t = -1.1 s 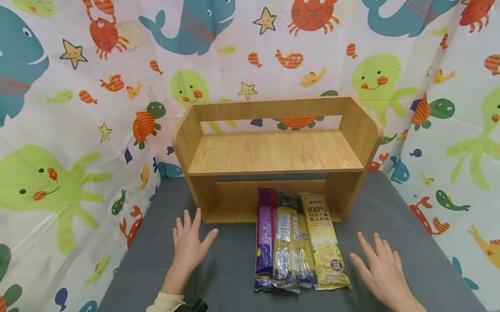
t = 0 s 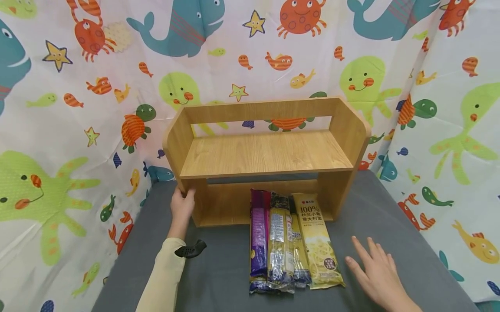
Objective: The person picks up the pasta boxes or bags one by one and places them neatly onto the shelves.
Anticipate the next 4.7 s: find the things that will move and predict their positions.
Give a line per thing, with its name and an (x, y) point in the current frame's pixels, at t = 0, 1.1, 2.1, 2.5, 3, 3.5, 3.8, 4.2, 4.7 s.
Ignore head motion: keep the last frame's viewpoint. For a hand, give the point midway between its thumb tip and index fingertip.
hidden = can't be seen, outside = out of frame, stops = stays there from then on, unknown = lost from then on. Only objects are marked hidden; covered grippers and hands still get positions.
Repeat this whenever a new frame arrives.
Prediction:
right hand: (348, 245) (346, 245) (334, 239) (329, 240) (325, 241) (318, 241) (315, 240) (317, 242) (320, 242)

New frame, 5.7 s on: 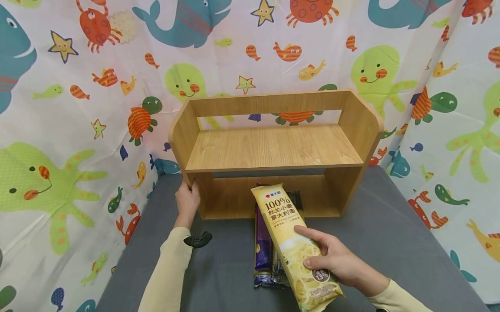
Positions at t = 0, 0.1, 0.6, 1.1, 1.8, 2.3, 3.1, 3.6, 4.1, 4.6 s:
pale yellow pasta bag with Chinese text: (291, 240) (288, 242) (280, 234) (277, 219) (265, 174) (259, 164) (259, 165) (259, 165) (258, 165) (252, 163)
right hand: (299, 242) (297, 245) (288, 230) (284, 212) (270, 173) (263, 163) (290, 163) (274, 180) (265, 190) (258, 188)

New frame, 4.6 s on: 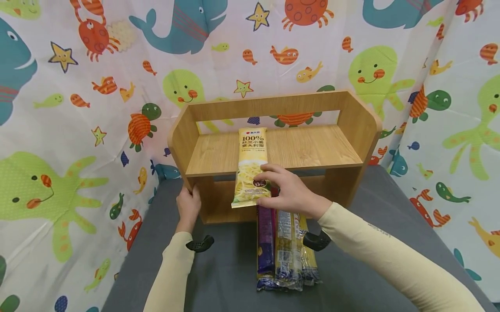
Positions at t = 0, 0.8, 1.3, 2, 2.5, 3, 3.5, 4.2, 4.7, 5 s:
pale yellow pasta bag with Chinese text: (252, 166) (228, 159) (214, 156) (203, 154) stops
right hand: (257, 190) (230, 183) (214, 178) (202, 177) (204, 179) (222, 197) (269, 211) (310, 221) (306, 228) (301, 230)

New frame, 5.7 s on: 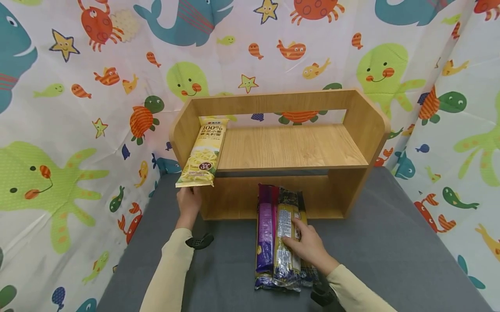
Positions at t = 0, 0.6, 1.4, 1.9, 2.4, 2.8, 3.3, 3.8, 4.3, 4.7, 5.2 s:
clear spaghetti bag with blue ends: (287, 239) (288, 240) (293, 246) (294, 254) (286, 256) (280, 255) (280, 224) (279, 185) (276, 163) (272, 158) (268, 154)
right hand: (289, 227) (289, 227) (293, 232) (296, 245) (288, 250) (281, 248) (282, 210) (280, 174) (281, 151) (279, 146) (273, 143)

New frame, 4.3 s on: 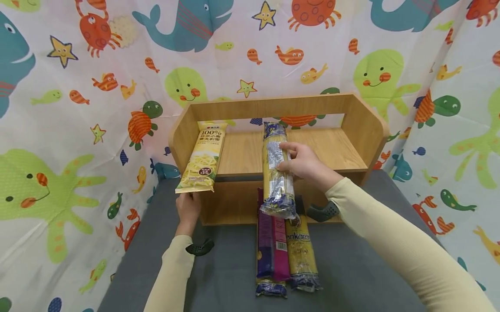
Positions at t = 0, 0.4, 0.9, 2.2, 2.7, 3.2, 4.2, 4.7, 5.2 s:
clear spaghetti bag with blue ends: (277, 167) (274, 163) (268, 159) (266, 156) (265, 156) (261, 157) (231, 157) stops
right hand: (280, 155) (278, 150) (273, 147) (271, 162) (270, 168) (264, 171) (233, 171) (245, 174) (298, 189)

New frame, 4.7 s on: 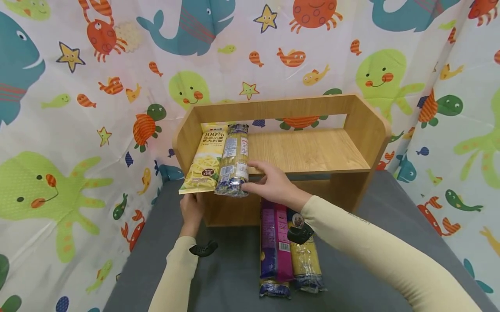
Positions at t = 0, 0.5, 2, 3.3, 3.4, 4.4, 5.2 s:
Ankara spaghetti bag with dark ends: (303, 246) (303, 246) (303, 246) (302, 242) (302, 243) (303, 246) (308, 255)
right hand: (248, 174) (300, 189) (310, 235) (301, 235) (301, 236) (304, 239) (311, 245)

